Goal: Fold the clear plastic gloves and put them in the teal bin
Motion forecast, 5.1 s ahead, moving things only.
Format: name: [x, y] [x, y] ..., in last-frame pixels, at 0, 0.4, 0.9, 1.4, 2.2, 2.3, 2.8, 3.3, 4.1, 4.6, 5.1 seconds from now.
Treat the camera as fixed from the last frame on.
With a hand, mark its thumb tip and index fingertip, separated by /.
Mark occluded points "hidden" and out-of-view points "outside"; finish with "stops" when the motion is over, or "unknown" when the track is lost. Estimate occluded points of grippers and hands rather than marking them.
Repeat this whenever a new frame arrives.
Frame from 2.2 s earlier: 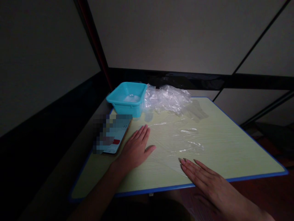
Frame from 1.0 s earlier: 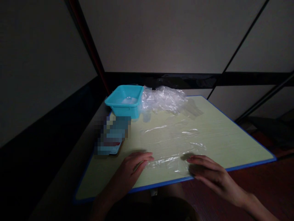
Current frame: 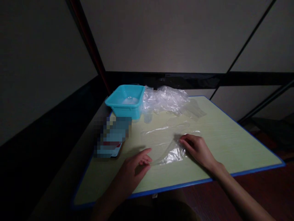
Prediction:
left hand: [147, 165]/[152, 151] [147, 165]/[152, 150] [146, 165]/[152, 150] [147, 166]/[151, 150] [144, 167]/[151, 149] [142, 167]/[151, 149] [139, 170]/[152, 150] [181, 179]/[175, 151] [167, 188]/[157, 155] [157, 182]/[151, 155] [153, 182]/[147, 153]
right hand: [181, 141]/[179, 143] [188, 146]/[183, 142] [170, 201]/[159, 163] [170, 202]/[160, 164] unknown

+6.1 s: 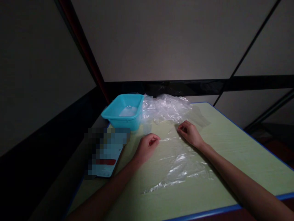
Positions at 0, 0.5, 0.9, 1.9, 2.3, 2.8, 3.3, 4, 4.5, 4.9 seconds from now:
clear plastic glove: [174, 157] [173, 158] [173, 159] [175, 161] stops
left hand: [158, 142]/[160, 142] [158, 142]/[160, 142] [158, 142]/[160, 142] [160, 149]/[167, 142] stops
right hand: [179, 130]/[178, 131] [178, 130]/[177, 130] [178, 128]/[180, 130] [184, 140]/[179, 136] [177, 144]/[176, 144] [183, 144]/[189, 148] [183, 144]/[184, 146] [186, 152]/[184, 150] [190, 149]/[184, 148] [191, 150]/[185, 147]

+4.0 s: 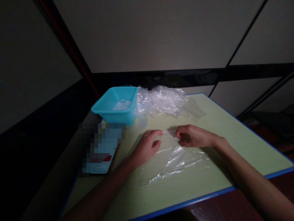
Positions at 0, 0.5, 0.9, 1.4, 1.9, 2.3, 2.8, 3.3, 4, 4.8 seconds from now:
clear plastic glove: [173, 154] [173, 154] [173, 154] [173, 155] [173, 155] [173, 154] [173, 154] [173, 154] [176, 157] [180, 166]
left hand: [158, 141]/[164, 136] [158, 141]/[164, 135] [158, 141]/[164, 136] [158, 141]/[164, 136] [158, 141]/[164, 136] [158, 142]/[164, 136] [157, 139]/[162, 134] [157, 139]/[163, 137] [167, 154]/[172, 158] [181, 181]/[186, 172]
right hand: [183, 143]/[181, 141] [187, 139]/[181, 139] [188, 140]/[182, 138] [191, 140]/[182, 140] [188, 140]/[184, 139] [188, 141]/[186, 142] [193, 138]/[189, 140] [192, 132]/[184, 132] [191, 132]/[182, 132] [177, 139]/[165, 136]

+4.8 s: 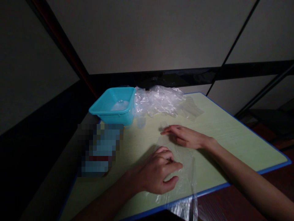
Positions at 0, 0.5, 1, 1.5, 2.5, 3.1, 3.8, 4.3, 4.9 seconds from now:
clear plastic glove: [178, 165] [179, 172] [177, 170] [175, 164] stops
left hand: [179, 178]/[183, 170] [185, 192]/[191, 176] [152, 139]/[158, 132] [147, 137]/[151, 129] [144, 135]/[148, 128] [146, 135]/[149, 133] [161, 145]/[168, 148] [158, 144]/[167, 146] [164, 147]/[169, 149]
right hand: [174, 138]/[163, 135] [167, 153]/[154, 148] [179, 127]/[173, 121] [178, 124]/[175, 119] [175, 126]/[175, 126] [172, 143]/[177, 151] [180, 141]/[185, 153] [183, 136]/[187, 150] [178, 142]/[183, 154]

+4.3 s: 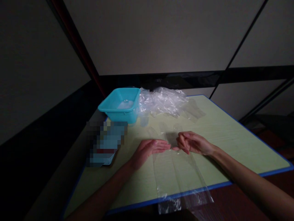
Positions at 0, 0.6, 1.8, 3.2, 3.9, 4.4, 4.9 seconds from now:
clear plastic glove: [175, 161] [175, 162] [175, 163] [175, 144] [169, 138] stops
left hand: [159, 140]/[168, 144] [164, 144]/[170, 147] [159, 141]/[166, 146] [166, 156]/[169, 152] [162, 140]/[166, 143] [159, 137]/[164, 142] [156, 137]/[159, 139]
right hand: [183, 135]/[186, 148] [178, 141]/[182, 152] [210, 186]/[189, 156] [195, 146]/[184, 144] [181, 137]/[172, 134] [184, 135]/[183, 122] [186, 142]/[185, 125]

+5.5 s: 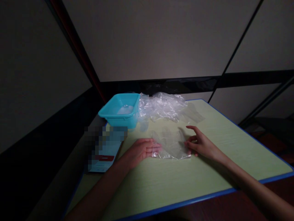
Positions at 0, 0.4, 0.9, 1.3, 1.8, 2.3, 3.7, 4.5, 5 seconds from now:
clear plastic glove: [170, 144] [168, 141] [168, 140] [168, 140] [168, 141] [169, 141] [168, 141] [169, 140] [169, 138]
left hand: [156, 141]/[155, 141] [156, 135]/[151, 125] [155, 132]/[150, 122] [151, 133]/[151, 123] [168, 161]/[167, 139] [163, 164]/[162, 141] [158, 160]/[161, 136] [158, 159]/[163, 144] [157, 151]/[162, 148]
right hand: [185, 143]/[185, 129] [180, 135]/[180, 123] [181, 133]/[182, 121] [182, 133]/[181, 122] [174, 173]/[169, 144] [184, 176]/[178, 146] [190, 157]/[185, 155] [192, 153]/[185, 152] [189, 145]/[185, 146]

